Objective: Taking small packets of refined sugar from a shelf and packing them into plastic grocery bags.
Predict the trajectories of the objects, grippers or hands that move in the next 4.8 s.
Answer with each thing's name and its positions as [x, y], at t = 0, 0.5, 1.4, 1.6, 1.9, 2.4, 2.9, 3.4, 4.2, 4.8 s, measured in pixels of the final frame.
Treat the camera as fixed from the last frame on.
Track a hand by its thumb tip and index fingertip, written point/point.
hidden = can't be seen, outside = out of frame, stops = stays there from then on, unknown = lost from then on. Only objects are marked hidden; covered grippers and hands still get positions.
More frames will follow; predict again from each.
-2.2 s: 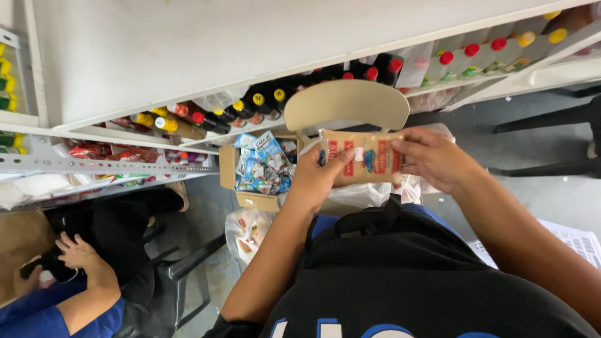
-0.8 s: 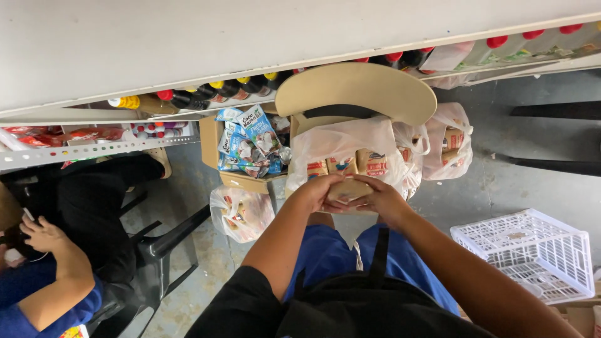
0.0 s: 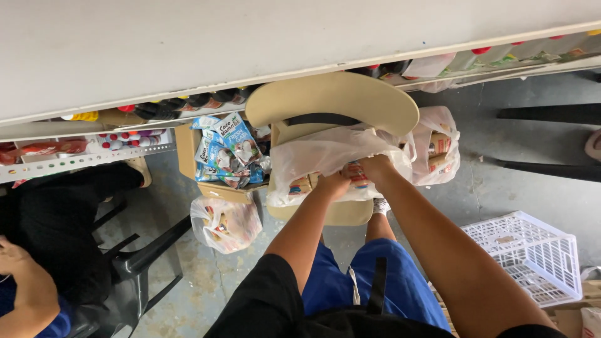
tan sugar packet with red and blue label: [355, 175] [352, 171] [326, 211] [326, 211] [326, 211] [326, 211] [326, 211] [326, 211] [326, 211] hidden
white plastic grocery bag: [333, 164] [333, 164] [349, 171] [351, 181] [345, 182] stops
left hand: [349, 170]/[346, 166] [345, 175]/[341, 166] [305, 192]/[303, 171] [309, 210]/[321, 180] [336, 225]/[340, 188] unknown
right hand: [361, 160]/[363, 163] [362, 171]/[363, 164] [396, 159]/[401, 157] [387, 167]/[388, 163] [374, 161]/[362, 148] unknown

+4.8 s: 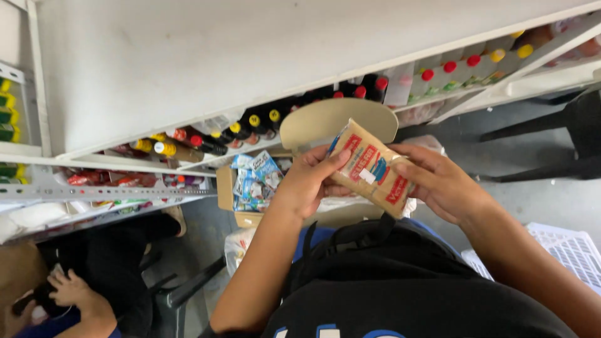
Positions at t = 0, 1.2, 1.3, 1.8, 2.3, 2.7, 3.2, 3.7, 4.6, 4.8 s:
tan sugar packet with red and blue label: [373, 167] [362, 180] [362, 181] [366, 179] [361, 180] stops
white plastic grocery bag: [352, 202] [352, 202] [352, 202] [352, 202] [364, 178] [354, 186] [350, 179] [347, 198] stops
left hand: [342, 152]/[351, 152] [359, 191]/[354, 181] [360, 193]/[356, 182] [353, 193]/[347, 179] [342, 177]/[344, 159] [335, 172]/[325, 164] [323, 163]/[313, 155] [334, 170]/[338, 163] unknown
right hand: [404, 165]/[388, 151] [370, 189]/[371, 178] [372, 191]/[371, 176] [375, 190]/[379, 175] [392, 166]/[407, 158] [377, 180]/[389, 160] [376, 178]/[372, 168] [371, 169]/[367, 164] unknown

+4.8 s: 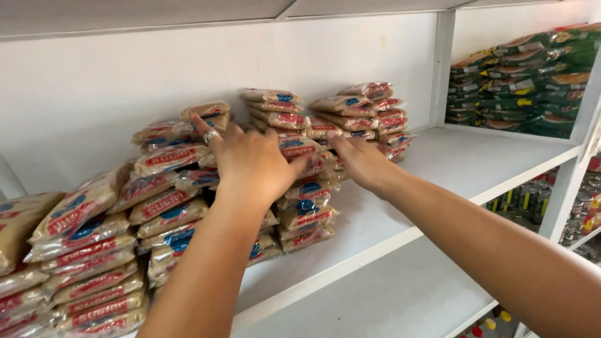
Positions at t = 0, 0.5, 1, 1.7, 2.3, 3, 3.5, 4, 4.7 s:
tan sugar packet with red and blue label: [297, 147] [298, 144] [315, 145] [425, 277] outside outside outside outside outside
left hand: [309, 153]/[268, 138] [299, 164]/[280, 152] [319, 161]/[301, 140] [432, 272]/[411, 249] outside outside outside outside outside
right hand: [334, 131]/[335, 137] [308, 141]/[295, 156] [328, 131]/[315, 142] [504, 297]/[509, 290] outside outside outside outside outside

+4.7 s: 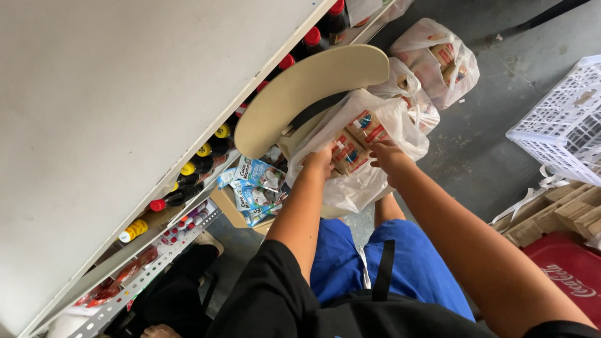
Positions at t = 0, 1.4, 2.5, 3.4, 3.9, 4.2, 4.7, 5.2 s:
tan sugar packet with red and blue label: hidden hidden hidden hidden hidden outside [289, 278] [336, 217]
left hand: [336, 145]/[327, 152] [333, 203]/[340, 179] unknown
right hand: [372, 145]/[369, 146] [393, 138]/[366, 136] unknown

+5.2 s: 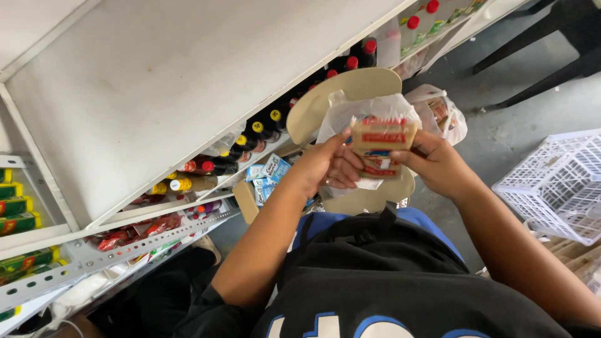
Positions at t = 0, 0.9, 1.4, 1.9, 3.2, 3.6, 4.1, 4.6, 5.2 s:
tan sugar packet with red and blue label: [380, 146] [381, 164] [356, 129] [340, 153] [338, 150] hidden hidden hidden hidden
white plastic grocery bag: [366, 127] [366, 127] [366, 127] [366, 127] [366, 132] [353, 161] stops
left hand: [346, 133]/[361, 165] [375, 156]/[373, 154] [360, 145]/[355, 135] [323, 139]/[337, 147] [337, 130]/[318, 138] [340, 141]/[356, 144] [233, 23]/outside unknown
right hand: [393, 159]/[385, 142] [395, 150]/[391, 148] [369, 134]/[368, 117] [346, 158]/[345, 154] [392, 112]/[409, 91] [376, 142]/[368, 142] outside unknown

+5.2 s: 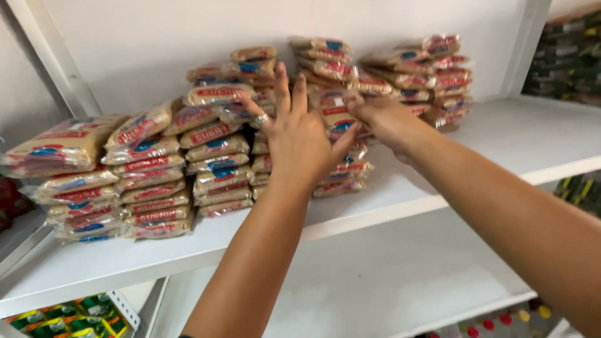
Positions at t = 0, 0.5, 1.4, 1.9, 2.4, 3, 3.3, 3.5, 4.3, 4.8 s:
tan sugar packet with red and blue label: [338, 113] [427, 170] outside outside outside outside outside outside outside outside
right hand: [349, 101]/[343, 111] [444, 145]/[442, 135] outside outside outside outside outside outside outside outside

